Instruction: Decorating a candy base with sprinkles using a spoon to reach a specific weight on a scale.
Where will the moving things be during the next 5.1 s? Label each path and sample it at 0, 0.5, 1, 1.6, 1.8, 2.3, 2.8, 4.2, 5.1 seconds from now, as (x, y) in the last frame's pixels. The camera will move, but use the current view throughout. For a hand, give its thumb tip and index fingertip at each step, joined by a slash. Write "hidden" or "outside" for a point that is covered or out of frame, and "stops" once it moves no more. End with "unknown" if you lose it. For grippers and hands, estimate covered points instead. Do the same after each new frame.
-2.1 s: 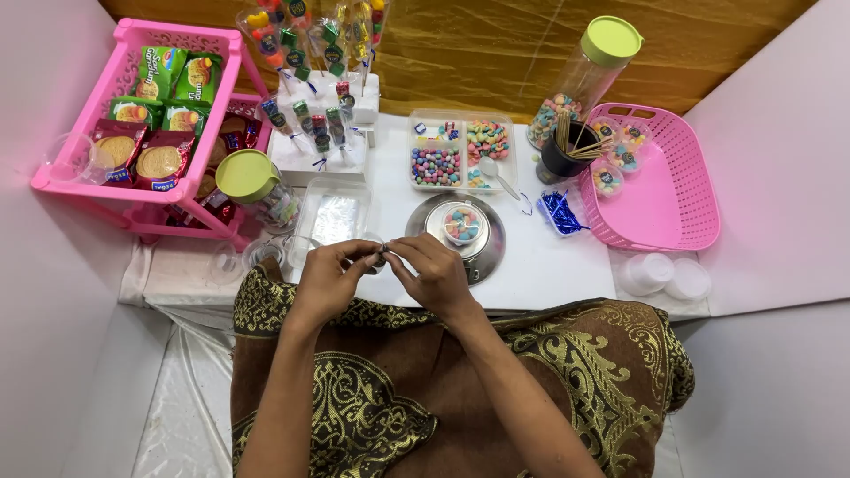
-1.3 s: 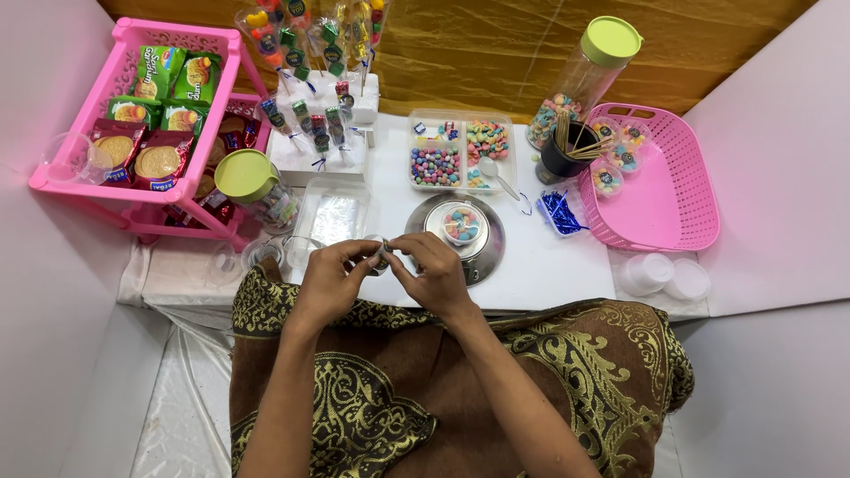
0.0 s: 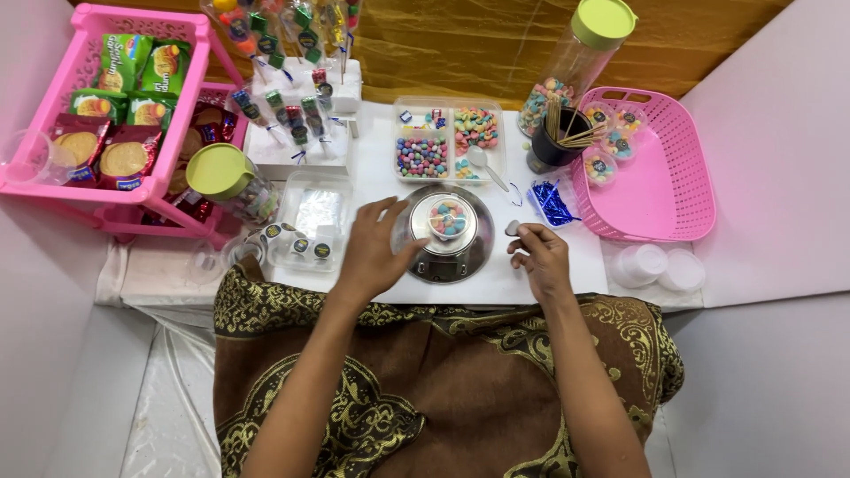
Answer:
single round black sticker: (513, 228) (507, 226) (489, 229) (473, 228) (470, 227) (468, 224) (467, 223) (459, 227) (458, 228)
left hand: (427, 244)/(407, 204) (466, 249)/(447, 196) (473, 252)/(451, 201) (473, 251)/(450, 202) (474, 252)/(451, 202) (476, 253)/(453, 201) (474, 251)/(450, 200) stops
right hand: (522, 228)/(518, 227) (516, 227)/(512, 226) (500, 226)/(497, 223) (479, 233)/(480, 225) (474, 231)/(478, 220) (473, 228)/(476, 223) (472, 228)/(477, 222) (465, 231)/(468, 230) (459, 230)/(470, 229)

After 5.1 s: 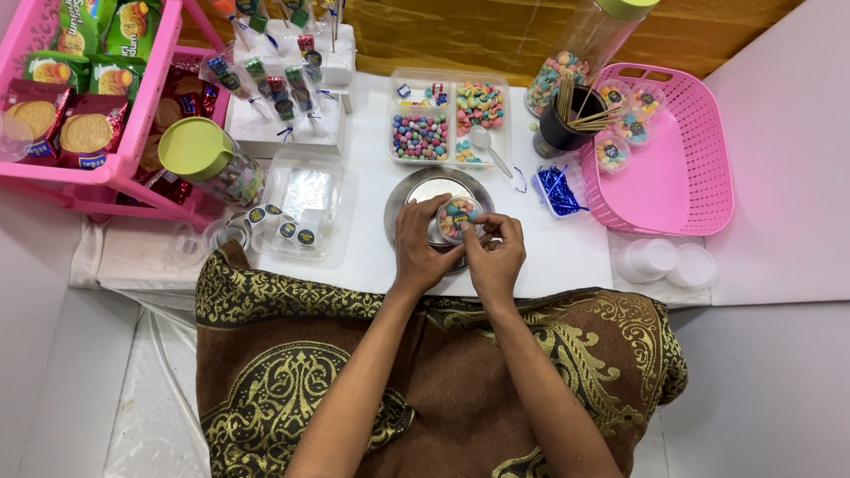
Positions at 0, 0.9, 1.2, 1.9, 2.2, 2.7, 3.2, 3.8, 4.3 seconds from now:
clear lidded cup full of pastel candies: (460, 218) (460, 220) (458, 217) (467, 220) (476, 218) (622, 179) (665, 181) (646, 183) (688, 147)
single round black sticker: (461, 220) (463, 223) (460, 220) hidden hidden hidden hidden (651, 180) (693, 143)
left hand: (480, 243)/(449, 198) (478, 247)/(452, 196) (470, 237)/(445, 191) (462, 242)/(451, 194) (465, 242)/(454, 194) (471, 256)/(456, 202) (470, 252)/(456, 203) (465, 250)/(452, 206) (463, 249)/(451, 206)
right hand: (462, 223)/(474, 222) (475, 214)/(482, 217) (469, 223)/(481, 203) (455, 237)/(465, 210) (459, 235)/(473, 209) (591, 185)/(627, 168) (643, 189)/(676, 178) (635, 197)/(665, 188) (634, 197)/(649, 194)

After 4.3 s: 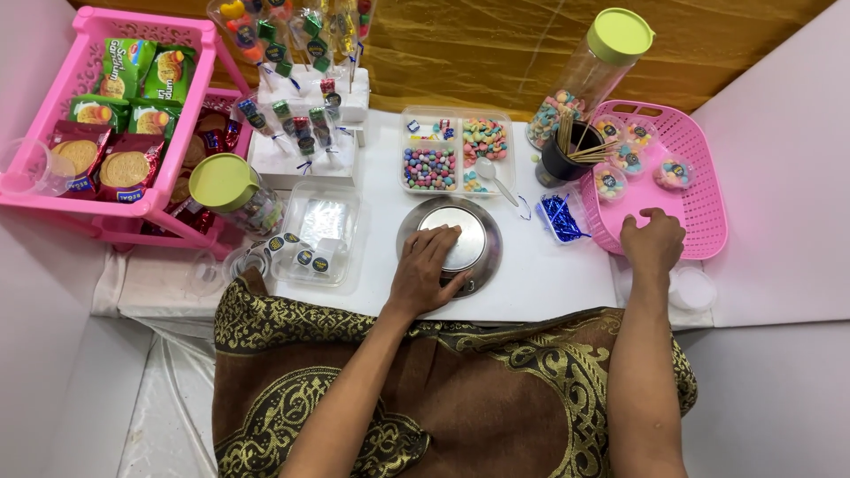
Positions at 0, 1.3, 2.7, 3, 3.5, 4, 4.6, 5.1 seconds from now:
clear plastic cup with hinged lid: hidden (676, 276) (464, 255) (454, 254) (442, 235) stops
small translucent plastic spoon: (495, 181) (495, 181) (495, 181) (495, 181) (495, 181) (495, 181) (509, 171) (522, 166)
left hand: (472, 271)/(460, 231) (469, 274)/(459, 235) (469, 280)/(458, 237) (469, 271)/(449, 233) (459, 252)/(434, 216) stops
right hand: (629, 222)/(642, 218) (661, 274)/(697, 259) (459, 278)/(471, 245) (455, 282)/(475, 231) (467, 265)/(474, 234) (508, 209)/(529, 185) (512, 181)/(516, 177) (527, 180)/(526, 167)

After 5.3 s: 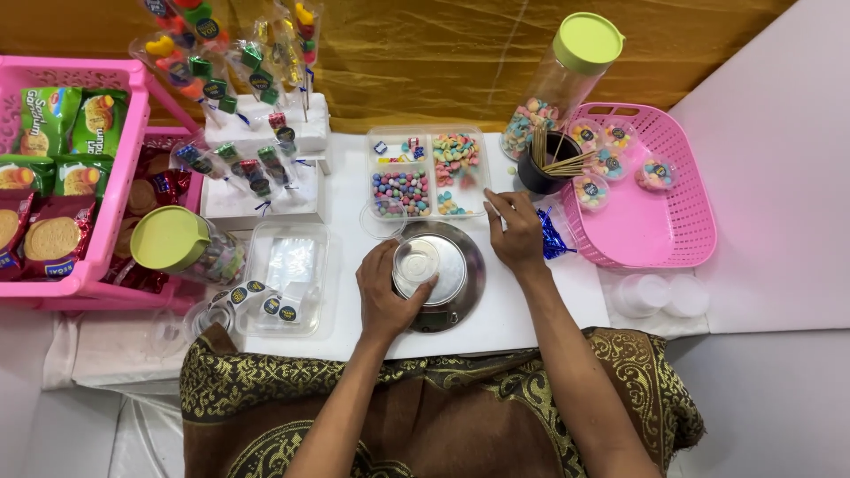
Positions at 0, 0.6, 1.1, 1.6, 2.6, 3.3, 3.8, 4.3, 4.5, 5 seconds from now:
small translucent plastic spoon: (481, 189) (485, 187) (491, 189) (486, 195) (488, 200) (488, 199) (483, 200) (485, 199) (486, 198) (449, 231)
right hand: (486, 202)/(484, 192) (493, 200)/(494, 192) (500, 200)/(499, 197) (501, 204)/(499, 206) (509, 204)/(508, 210) (507, 203)/(504, 210) (502, 204)/(500, 211) (509, 205)/(504, 212) (512, 206)/(505, 212) (476, 228)/(473, 234)

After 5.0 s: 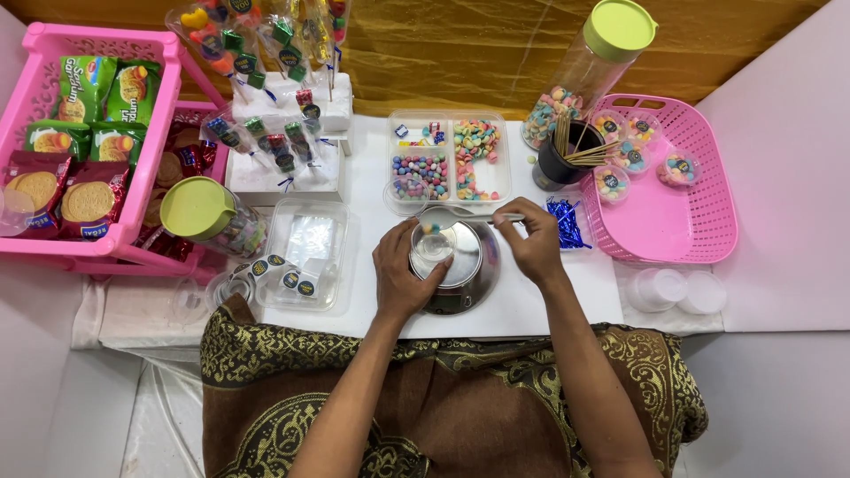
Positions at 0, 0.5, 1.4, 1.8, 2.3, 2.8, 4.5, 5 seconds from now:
small translucent plastic spoon: (470, 218) (512, 180) (500, 189) (503, 190) (500, 189) (502, 182) (492, 185) (496, 186)
right hand: (495, 217)/(492, 223) (542, 196)/(536, 186) (519, 199)/(517, 200) (525, 198)/(519, 200) (524, 198)/(516, 202) (517, 195)/(513, 197) (512, 192)/(504, 201) (514, 191)/(504, 203)

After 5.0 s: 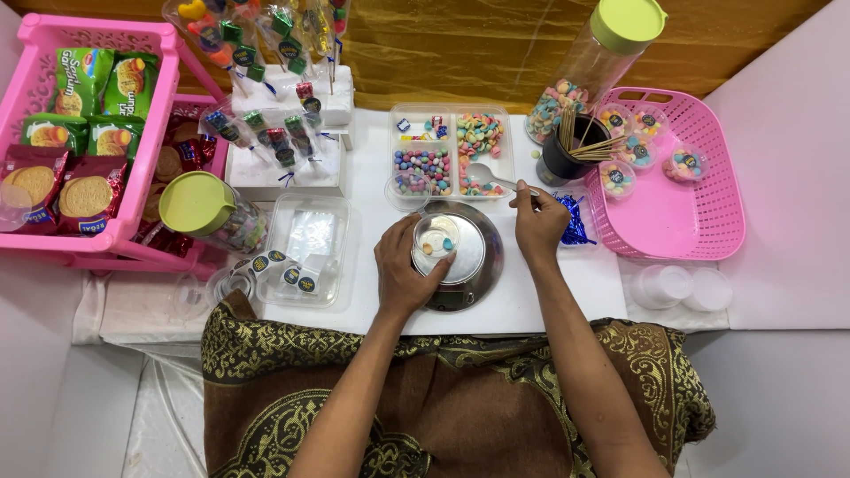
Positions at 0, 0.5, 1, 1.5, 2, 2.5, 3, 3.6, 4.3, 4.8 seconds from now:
small translucent plastic spoon: (499, 181) (497, 176) (500, 174) (468, 213) (509, 181) (498, 188) stops
right hand: (517, 186)/(507, 199) (524, 186)/(509, 199) (534, 184)/(518, 192) (500, 208)/(494, 217) (531, 189)/(523, 198) (520, 193)/(509, 202) (516, 193)/(508, 201) (530, 193)/(516, 196) (516, 194)/(508, 197) (524, 194)/(514, 199)

